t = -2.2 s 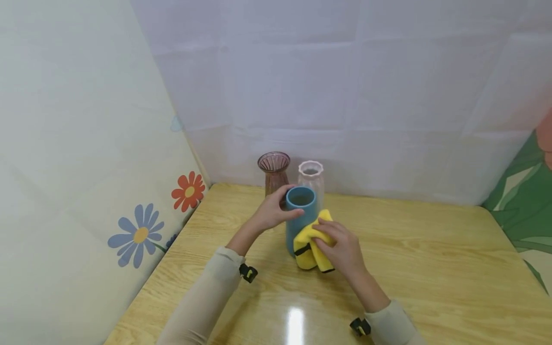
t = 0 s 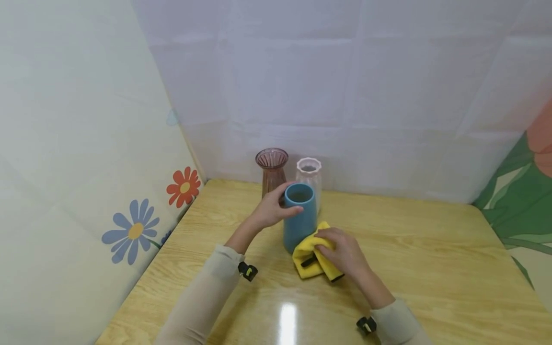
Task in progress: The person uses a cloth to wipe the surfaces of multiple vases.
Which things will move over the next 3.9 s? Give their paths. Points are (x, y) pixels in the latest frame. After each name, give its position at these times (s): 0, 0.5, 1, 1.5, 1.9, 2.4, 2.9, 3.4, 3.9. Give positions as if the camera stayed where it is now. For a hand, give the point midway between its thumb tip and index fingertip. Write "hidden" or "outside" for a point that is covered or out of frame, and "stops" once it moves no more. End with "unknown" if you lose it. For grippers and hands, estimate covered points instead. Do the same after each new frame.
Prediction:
blue ceramic vase: (299, 218) (301, 218) (306, 218) (310, 218) (316, 217) (323, 215) (330, 212) (337, 211) (343, 207)
yellow cleaning cloth: (315, 254) (318, 252) (324, 248) (333, 247) (346, 247) (361, 246) (378, 247) (398, 254) (416, 262)
left hand: (291, 196) (294, 195) (299, 193) (304, 192) (310, 190) (317, 189) (326, 187) (335, 186) (338, 181)
right hand: (306, 242) (310, 240) (316, 236) (327, 237) (340, 236) (356, 236) (372, 239) (392, 245) (409, 254)

